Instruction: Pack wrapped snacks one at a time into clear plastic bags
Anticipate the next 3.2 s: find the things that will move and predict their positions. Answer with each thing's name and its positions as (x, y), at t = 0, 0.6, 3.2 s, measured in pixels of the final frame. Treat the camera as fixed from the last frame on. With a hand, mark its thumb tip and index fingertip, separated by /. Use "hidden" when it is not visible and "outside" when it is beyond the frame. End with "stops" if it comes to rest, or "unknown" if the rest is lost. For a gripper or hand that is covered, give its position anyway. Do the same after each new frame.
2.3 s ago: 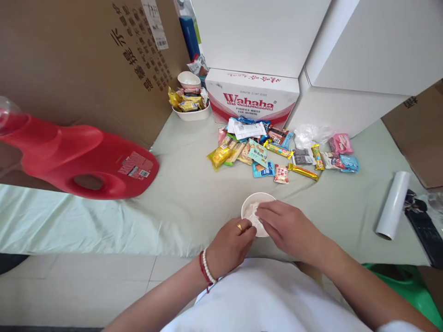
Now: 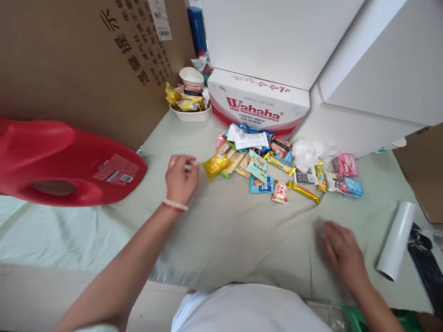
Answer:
white rectangular tub: (190, 113) (192, 115) outside
bunch of assorted wrapped snacks: (186, 98) (188, 100) (287, 162)
left hand: (197, 162)/(197, 158) (202, 127)/(205, 121) (257, 241)/(258, 233)
right hand: (326, 236)/(324, 226) (321, 266)/(321, 258) (413, 233)/(410, 228)

